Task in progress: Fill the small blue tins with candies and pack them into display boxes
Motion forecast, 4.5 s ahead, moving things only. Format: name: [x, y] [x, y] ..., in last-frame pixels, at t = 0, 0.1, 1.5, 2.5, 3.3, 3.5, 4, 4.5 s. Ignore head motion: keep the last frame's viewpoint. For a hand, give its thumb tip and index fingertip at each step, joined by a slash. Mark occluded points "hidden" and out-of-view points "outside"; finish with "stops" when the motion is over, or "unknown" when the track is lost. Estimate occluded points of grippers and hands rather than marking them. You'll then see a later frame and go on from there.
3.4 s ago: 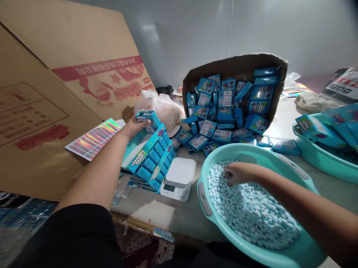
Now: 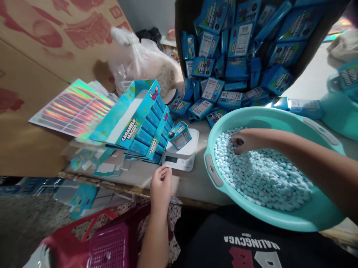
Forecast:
small blue candy tin: [180, 136] [180, 136] [180, 136] [180, 136] [194, 136] [193, 134] [190, 132] [224, 127]
white digital scale: [181, 150] [181, 150] [193, 153] stops
left hand: [171, 168]/[167, 166] [168, 166]/[165, 165] [189, 168]/[182, 161] [165, 124]/[179, 118] [198, 154]/[193, 121] [200, 148]/[195, 126] [203, 142]/[197, 137] [221, 135]/[242, 117]
right hand: [236, 154]/[239, 148] [236, 153]/[239, 148] [235, 154]/[238, 148] [232, 143]/[235, 139] [233, 148]/[234, 141] [233, 148]/[234, 141] [235, 149]/[234, 140] [229, 130]/[236, 134]

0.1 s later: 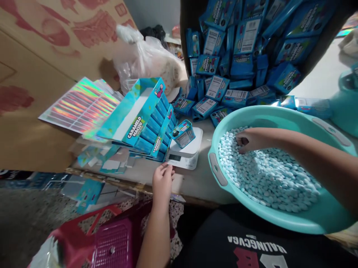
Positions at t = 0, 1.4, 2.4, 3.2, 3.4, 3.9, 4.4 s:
small blue candy tin: [183, 134] [183, 134] [183, 134] [197, 134] [196, 133] [193, 131] [228, 126]
white digital scale: [185, 149] [196, 152] stops
left hand: [171, 165]/[168, 164] [191, 166]/[185, 160] [169, 122]/[183, 116] [201, 153]/[197, 120] [203, 146]/[198, 124] [206, 140]/[200, 136] [225, 134]/[247, 116]
right hand: [239, 153]/[242, 147] [239, 153]/[241, 147] [235, 142]/[239, 138] [236, 147]/[238, 140] [237, 147]/[237, 140] [238, 148]/[237, 139] [233, 129]/[239, 133]

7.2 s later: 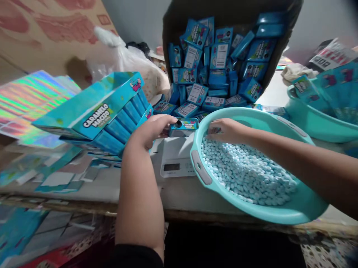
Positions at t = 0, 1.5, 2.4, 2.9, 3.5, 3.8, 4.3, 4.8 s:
small blue candy tin: [183, 127] [178, 130] [179, 126] [199, 111] [191, 105] [197, 100] [202, 112] [182, 125]
left hand: [176, 120]/[176, 121] [156, 100]/[155, 96] [181, 125]/[175, 120] [197, 123]/[208, 110] [196, 121]/[207, 113] [200, 123]/[214, 116] [191, 120]/[199, 105] [179, 127]/[179, 112]
right hand: [207, 137]/[210, 137] [219, 135]/[218, 134] [216, 147]/[216, 142] [218, 146]/[217, 142] [218, 147]/[215, 143] [218, 147]/[215, 142] [219, 148]/[215, 142] [218, 148]/[217, 144]

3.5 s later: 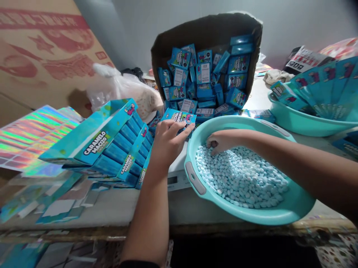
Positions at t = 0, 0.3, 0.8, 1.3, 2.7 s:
small blue candy tin: [179, 121] [183, 117] [190, 126] [174, 139] [169, 146]
left hand: [186, 134]/[195, 126] [190, 136]/[201, 128] [182, 133]/[187, 120] [172, 141]/[171, 127] [149, 115]/[154, 124]

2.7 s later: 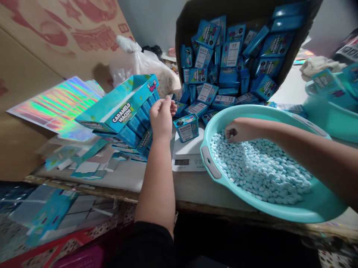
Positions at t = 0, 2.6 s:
small blue candy tin: [186, 128] [106, 65]
left hand: [171, 93]/[174, 104] [176, 112]/[169, 100]
right hand: [229, 141]/[229, 140] [221, 135]/[223, 134]

